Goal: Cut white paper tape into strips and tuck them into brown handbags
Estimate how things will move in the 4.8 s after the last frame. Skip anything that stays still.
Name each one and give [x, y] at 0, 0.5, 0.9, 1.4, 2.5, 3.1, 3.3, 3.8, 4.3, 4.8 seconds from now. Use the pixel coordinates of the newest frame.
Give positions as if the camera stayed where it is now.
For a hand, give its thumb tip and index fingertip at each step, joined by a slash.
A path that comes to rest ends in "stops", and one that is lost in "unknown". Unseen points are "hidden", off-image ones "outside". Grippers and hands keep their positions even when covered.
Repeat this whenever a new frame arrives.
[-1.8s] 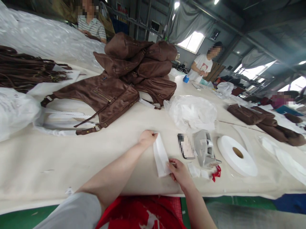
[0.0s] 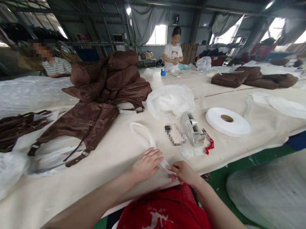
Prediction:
folded bundle of white paper tape: [152, 145] [156, 153] [155, 151] [154, 156] [157, 156] [159, 157] [159, 155] [161, 155] [154, 155] [149, 141]
left hand: [159, 168]/[165, 161] [160, 164]/[163, 158] [168, 170]/[170, 164] [169, 176]/[169, 170] [166, 166]/[166, 163] [159, 157]/[160, 153] [159, 152]/[160, 147] [166, 158]/[173, 166] [144, 129]/[151, 135] [147, 140]/[140, 162]
right hand: [167, 166]/[173, 175] [176, 171]/[182, 179] [177, 173]/[184, 182] [177, 176]/[179, 182] [173, 177]/[179, 189] [175, 175]/[179, 186] [176, 173]/[178, 187] [173, 173]/[172, 185] [164, 176]/[167, 185] [165, 160]/[161, 158]

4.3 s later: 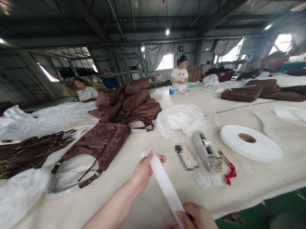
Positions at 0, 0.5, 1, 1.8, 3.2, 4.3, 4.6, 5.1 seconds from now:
folded bundle of white paper tape: [164, 181] [159, 165] [158, 174] [168, 180] [164, 175] [166, 176] [166, 179] [165, 182]
left hand: [154, 150]/[160, 157] [156, 164]/[150, 191] [148, 153]/[151, 156] [155, 158]/[160, 162] [156, 160]/[154, 164] stops
right hand: [176, 211]/[181, 223] [177, 189]/[172, 185] [174, 194]/[176, 201] [179, 190]/[187, 198] [176, 183]/[183, 192] [176, 172]/[177, 173] [177, 180]/[177, 180] [173, 185]/[176, 189]

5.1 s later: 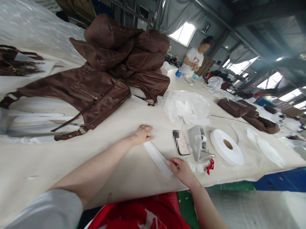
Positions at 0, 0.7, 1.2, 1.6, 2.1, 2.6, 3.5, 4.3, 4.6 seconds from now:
folded bundle of white paper tape: [158, 159] [163, 154] [163, 154] [164, 152] [165, 152] [164, 155] [177, 161] [171, 170] [159, 178]
thread snips with red ribbon: [211, 163] [211, 163] [211, 163] [211, 163] [211, 163] [211, 163] [211, 163] [209, 158] [204, 163]
left hand: [153, 139]/[150, 141] [149, 147]/[149, 144] [150, 144]/[148, 146] [150, 141]/[148, 145] [151, 144]/[146, 145] [149, 147]/[147, 146] [177, 156]/[180, 146] [186, 156]/[177, 166] [177, 155]/[169, 163]
right hand: [168, 164]/[168, 167] [178, 160]/[179, 164] [178, 164]/[177, 164] [176, 164]/[178, 164] [180, 160]/[180, 163] [174, 166]/[175, 157] [182, 172]/[180, 168] [212, 155]/[210, 154] unknown

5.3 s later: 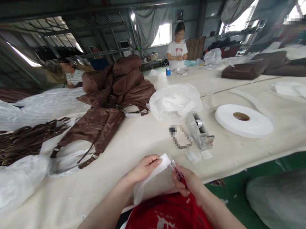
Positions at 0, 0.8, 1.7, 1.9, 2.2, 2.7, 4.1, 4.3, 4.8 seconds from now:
folded bundle of white paper tape: [148, 176] [149, 182] [147, 172] [146, 164] [147, 160] [161, 171] [139, 180] [140, 179] [142, 177]
thread snips with red ribbon: [177, 172] [179, 173] [189, 159] [173, 168] [169, 167] [174, 158] [172, 168] stops
left hand: [163, 160]/[163, 167] [167, 168]/[172, 171] [155, 150]/[154, 158] [140, 138]/[142, 147] [137, 140]/[140, 146] [164, 174]/[158, 167] [160, 165]/[164, 164] [161, 167]/[166, 165] [161, 168]/[167, 165]
right hand: [175, 162]/[173, 178] [176, 166]/[176, 177] [186, 157]/[186, 168] [161, 181]/[171, 173] [158, 173]/[168, 174] [171, 172]/[177, 167] [170, 161]/[173, 173] [171, 161]/[174, 174] [173, 162]/[176, 176]

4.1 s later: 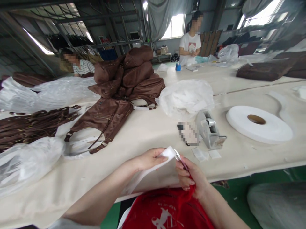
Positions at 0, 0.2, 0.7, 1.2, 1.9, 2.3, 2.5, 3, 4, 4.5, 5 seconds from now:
folded bundle of white paper tape: [148, 170] [150, 170] [152, 168] [153, 171] [152, 174] [146, 168] [143, 161] [149, 154] [163, 121] stops
thread snips with red ribbon: [182, 163] [182, 163] [182, 164] [183, 167] [182, 168] [246, 146] [236, 142] [244, 144] stops
brown handbag with front zipper: [103, 118] [103, 118] [103, 118] [103, 118] [103, 118] [103, 118] [103, 118] [103, 118] [97, 119] [101, 116] [124, 123]
left hand: [170, 159]/[173, 159] [171, 161]/[174, 159] [172, 161]/[176, 160] [174, 164]/[179, 163] [175, 168]/[180, 167] [163, 154]/[162, 159] [152, 139]/[150, 145] [147, 134]/[150, 139] [122, 136]/[122, 132] [110, 133]/[111, 132] [145, 137]/[146, 134]
right hand: [180, 156]/[182, 168] [181, 156]/[182, 169] [183, 158]/[185, 172] [185, 159]/[185, 172] [184, 161]/[183, 174] [247, 143]/[242, 155] [240, 131]/[241, 131] [147, 157]/[149, 161] [161, 121]/[165, 123] unknown

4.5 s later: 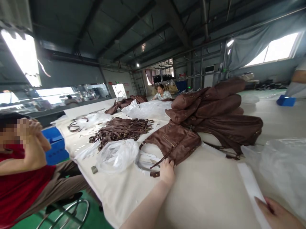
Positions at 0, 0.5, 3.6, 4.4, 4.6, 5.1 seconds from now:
folded bundle of white paper tape: [261, 199] [259, 200] [256, 201] [257, 207] stops
brown handbag with front zipper: [171, 141] [192, 162] [189, 159] stops
single white paper strip: hidden hidden hidden [260, 197] [194, 195] [179, 195]
left hand: [175, 164]/[174, 163] [224, 208]/[223, 203] [180, 143]/[182, 146] [198, 168]/[201, 171] [194, 171]/[196, 178] unknown

